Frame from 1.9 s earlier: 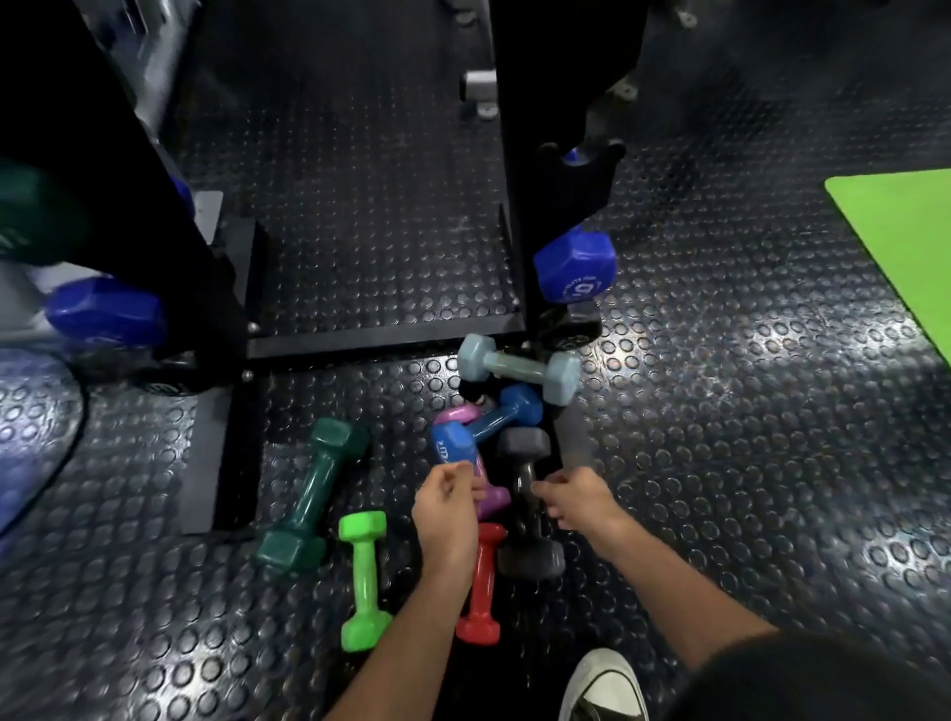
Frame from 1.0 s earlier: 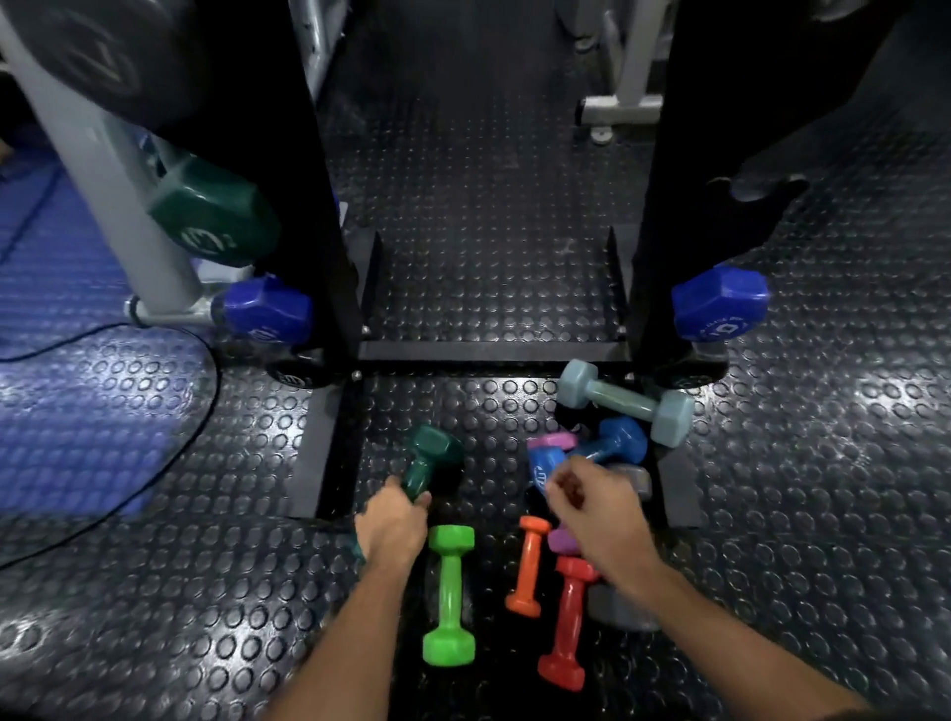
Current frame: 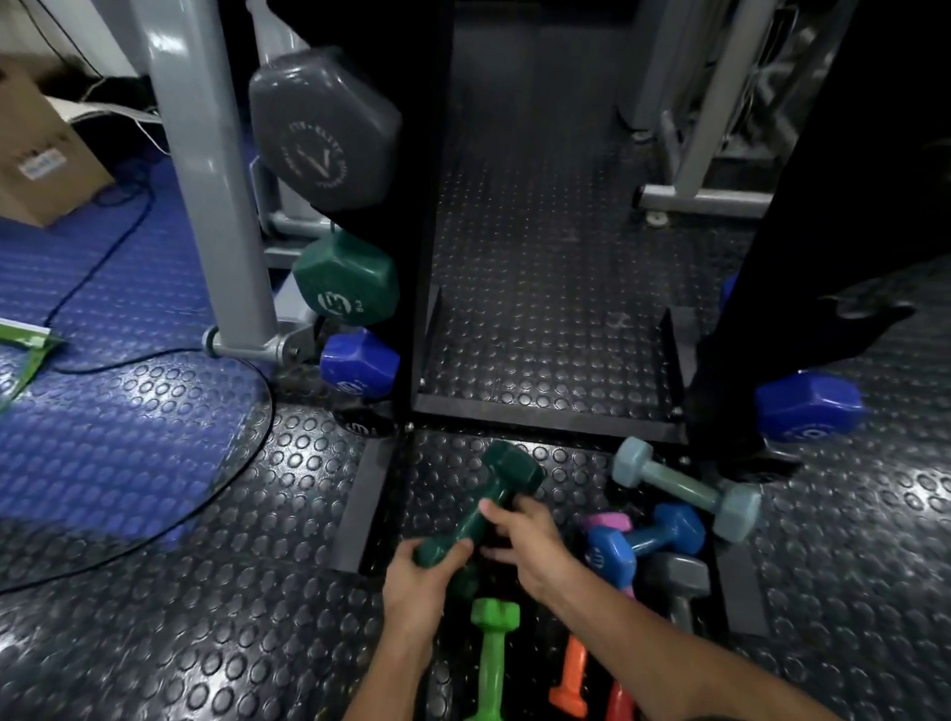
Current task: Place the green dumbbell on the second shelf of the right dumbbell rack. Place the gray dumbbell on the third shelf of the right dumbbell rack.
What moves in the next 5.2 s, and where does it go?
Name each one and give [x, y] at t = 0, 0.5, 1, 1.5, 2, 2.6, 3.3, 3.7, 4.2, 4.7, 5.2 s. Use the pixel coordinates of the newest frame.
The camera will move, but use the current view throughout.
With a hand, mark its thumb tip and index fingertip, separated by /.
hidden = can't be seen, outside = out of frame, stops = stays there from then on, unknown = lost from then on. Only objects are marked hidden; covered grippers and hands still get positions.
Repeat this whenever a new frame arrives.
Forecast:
dark green dumbbell: [478, 520] [699, 458] outside outside [904, 300] [917, 300] [907, 313] stops
gray dumbbell: [681, 612] [681, 612] [681, 612] [681, 612] [681, 612] [681, 612] [681, 612] [681, 612] [684, 651] [819, 563] outside
left hand: [473, 547]/[444, 546] [648, 527]/[614, 492] outside outside [844, 321]/[936, 350] [937, 278]/[904, 332] [675, 572]/[688, 593] [665, 637]/[670, 640] [680, 679]/[645, 679] [874, 677]/[756, 604] outside
right hand: [480, 507]/[485, 500] [700, 440]/[701, 443] outside [932, 219]/outside [906, 259]/[892, 239] [899, 273]/[878, 256] [725, 599]/[728, 619] [661, 625]/[680, 642] [669, 625]/[668, 620] [812, 544]/[800, 541] outside

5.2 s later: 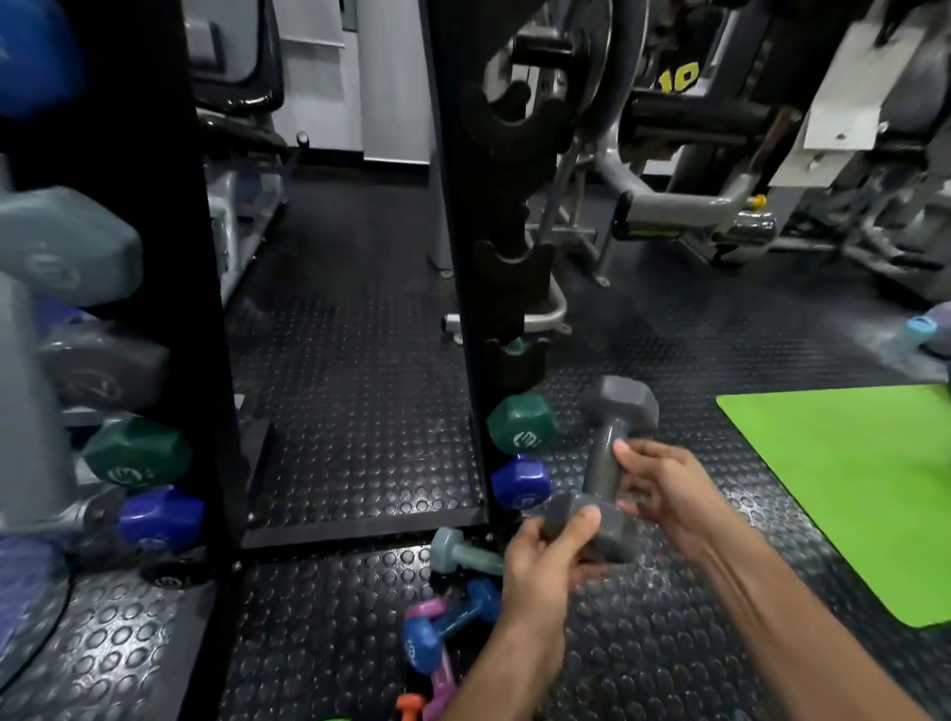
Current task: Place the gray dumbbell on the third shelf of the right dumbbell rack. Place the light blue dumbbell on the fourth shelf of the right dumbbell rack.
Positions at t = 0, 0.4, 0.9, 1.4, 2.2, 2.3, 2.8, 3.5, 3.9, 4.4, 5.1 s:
gray dumbbell: [603, 468] [581, 307] [559, 317] [537, 330] [521, 348] [514, 351] stops
light blue dumbbell: [478, 559] [478, 559] [478, 559] [478, 559] [478, 559] [478, 559] [478, 559] [463, 547] [462, 561] [531, 540] [643, 229]
left hand: [598, 520]/[584, 520] [579, 327]/[591, 341] [551, 315]/[570, 339] [507, 318]/[534, 342] [479, 365]/[507, 397] [471, 391]/[496, 415] [454, 583]/[469, 597] [458, 623]/[472, 622] [493, 614]/[474, 613] [561, 571]/[530, 548] [640, 298]/[631, 316]
right hand: [607, 450]/[603, 453] [563, 287]/[584, 305] [547, 295]/[548, 301] [554, 306]/[538, 301] [557, 308]/[548, 311] [573, 338]/[563, 340] [512, 554]/[504, 563] [472, 552]/[470, 546] [459, 566]/[471, 551] [519, 523]/[531, 520] [623, 232]/[636, 231]

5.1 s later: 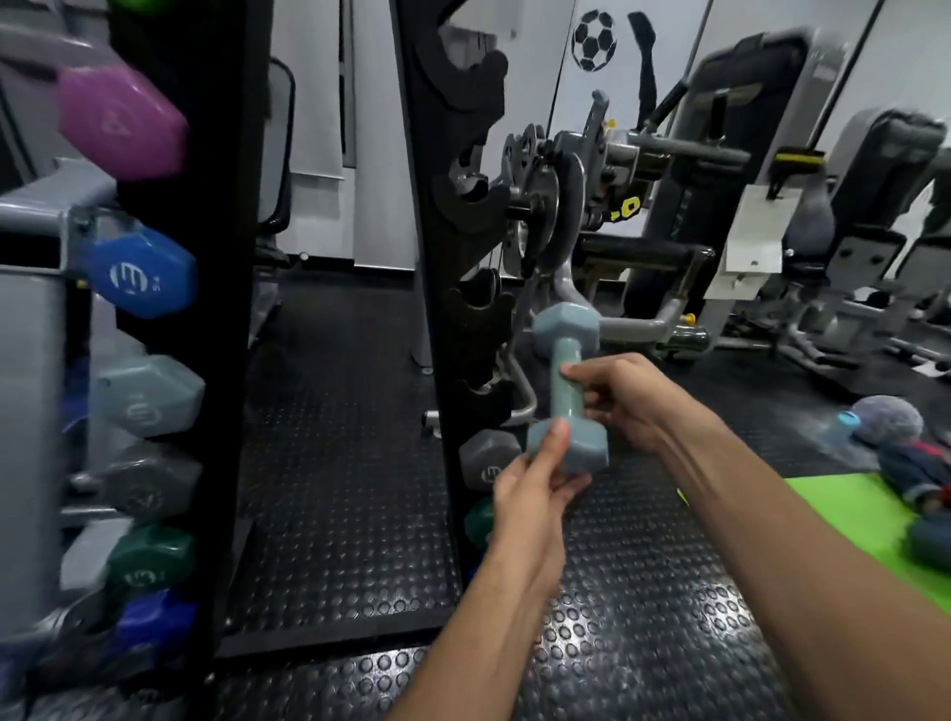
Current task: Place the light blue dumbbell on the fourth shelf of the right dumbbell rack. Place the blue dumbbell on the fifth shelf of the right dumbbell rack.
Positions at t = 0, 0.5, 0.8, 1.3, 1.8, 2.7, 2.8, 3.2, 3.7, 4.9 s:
light blue dumbbell: [566, 388] [526, 353] [510, 367] [488, 387] stops
medium blue dumbbell: [426, 716] [426, 716] [426, 716] [426, 716] [426, 716] [426, 716] [426, 716] outside [430, 718] [591, 385]
left hand: [568, 434]/[568, 440] [503, 345]/[526, 369] [475, 361]/[523, 381] [476, 358]/[499, 393] [480, 365]/[501, 411] [395, 652]/[405, 679] [390, 659]/[398, 684] outside [430, 710]/outside [574, 392]/[570, 426]
right hand: [559, 379]/[568, 379] [507, 332]/[523, 335] [509, 346]/[509, 349] [497, 360]/[488, 349] [501, 361]/[489, 357] [461, 663]/[459, 669] [447, 695]/[443, 695] outside [435, 709]/[437, 709] [586, 364]/[592, 377]

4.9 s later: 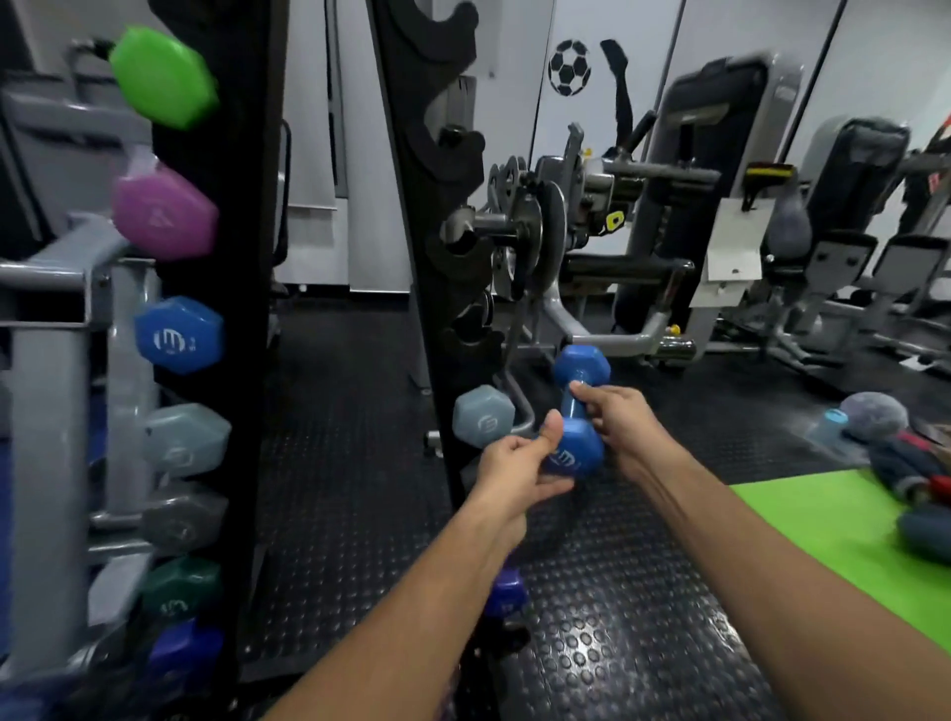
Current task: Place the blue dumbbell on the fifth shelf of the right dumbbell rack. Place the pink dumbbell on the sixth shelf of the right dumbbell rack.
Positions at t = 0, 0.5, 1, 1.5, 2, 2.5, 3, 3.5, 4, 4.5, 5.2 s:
medium blue dumbbell: [575, 409] [511, 312] [481, 325] stops
pink dumbbell: outside outside outside outside outside outside outside outside [467, 629] [560, 381] [498, 221]
left hand: [560, 416]/[559, 446] [495, 300]/[516, 328] [452, 337]/[505, 356] [473, 314]/[484, 357] [435, 392]/[440, 409] [399, 690]/[395, 705] outside outside [467, 697]/[453, 685] [527, 408]/[538, 430] [462, 199]/[505, 245]
right hand: [570, 389]/[576, 401] [492, 289]/[502, 296] [489, 312]/[477, 305] [487, 305]/[479, 303] [527, 348]/[525, 346] [502, 650]/[495, 652] outside outside [482, 632]/[479, 625] [563, 362]/[561, 374] [491, 198]/[489, 202]

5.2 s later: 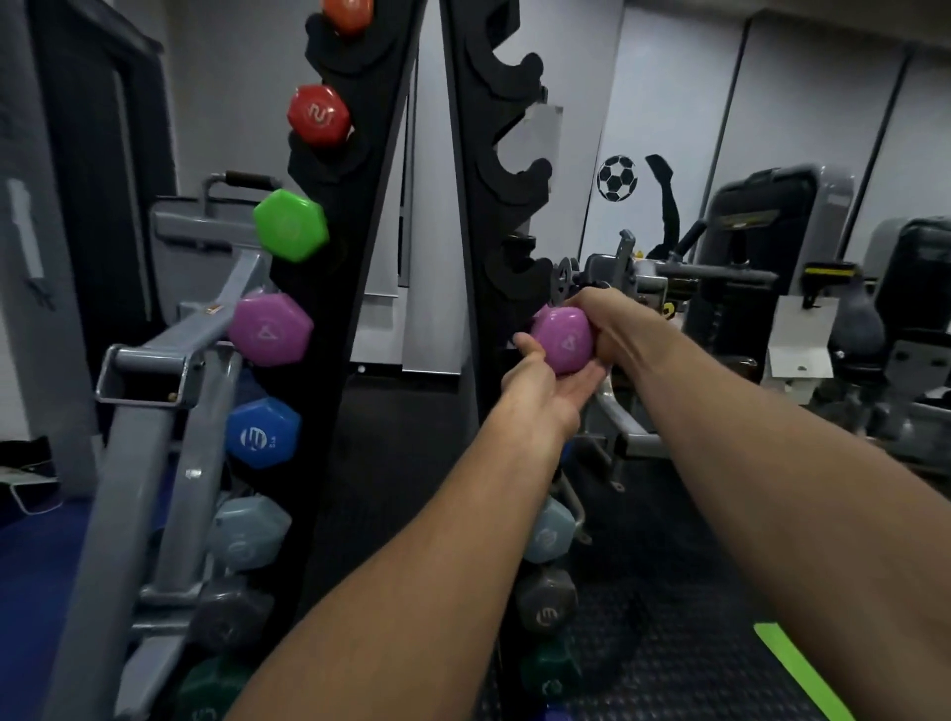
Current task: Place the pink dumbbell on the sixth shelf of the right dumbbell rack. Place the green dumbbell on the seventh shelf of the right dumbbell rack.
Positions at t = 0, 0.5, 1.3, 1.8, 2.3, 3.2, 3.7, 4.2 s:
lime green dumbbell: outside outside outside outside outside outside outside [535, 607]
left hand: [529, 317]/[568, 357] [537, 321]/[567, 365] [496, 364]/[506, 391] [446, 541]/[450, 556] outside outside outside [512, 695]/[501, 654]
right hand: [554, 312]/[552, 315] [551, 324]/[548, 332] [575, 319]/[560, 339] [574, 538]/[572, 543] outside outside outside [525, 587]/[563, 533]

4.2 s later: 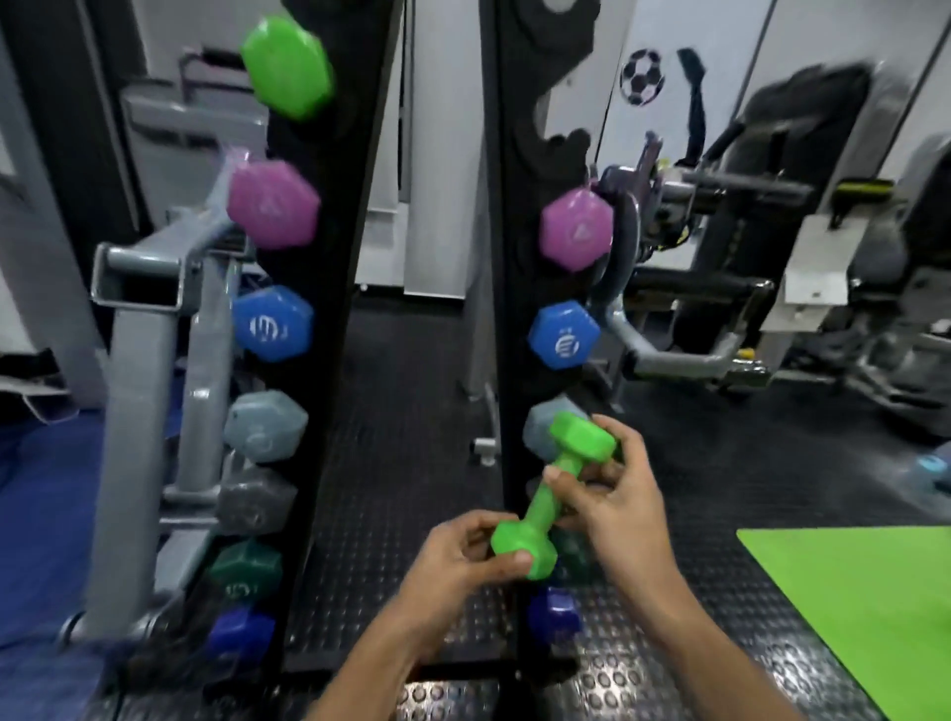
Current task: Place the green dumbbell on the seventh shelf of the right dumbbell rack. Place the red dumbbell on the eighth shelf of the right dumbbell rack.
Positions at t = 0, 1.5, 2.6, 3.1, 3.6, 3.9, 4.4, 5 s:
lime green dumbbell: [551, 495] [581, 87] hidden hidden hidden hidden hidden [577, 106]
red dumbbell: outside outside outside outside outside outside [486, 619] [636, 371]
left hand: [531, 565]/[519, 533] [564, 92]/[583, 152] [419, 629]/[424, 659] outside outside outside [454, 647]/[458, 649] [615, 402]/[615, 426]
right hand: [547, 472]/[587, 423] [568, 108]/[554, 117] [541, 635]/[533, 625] unknown

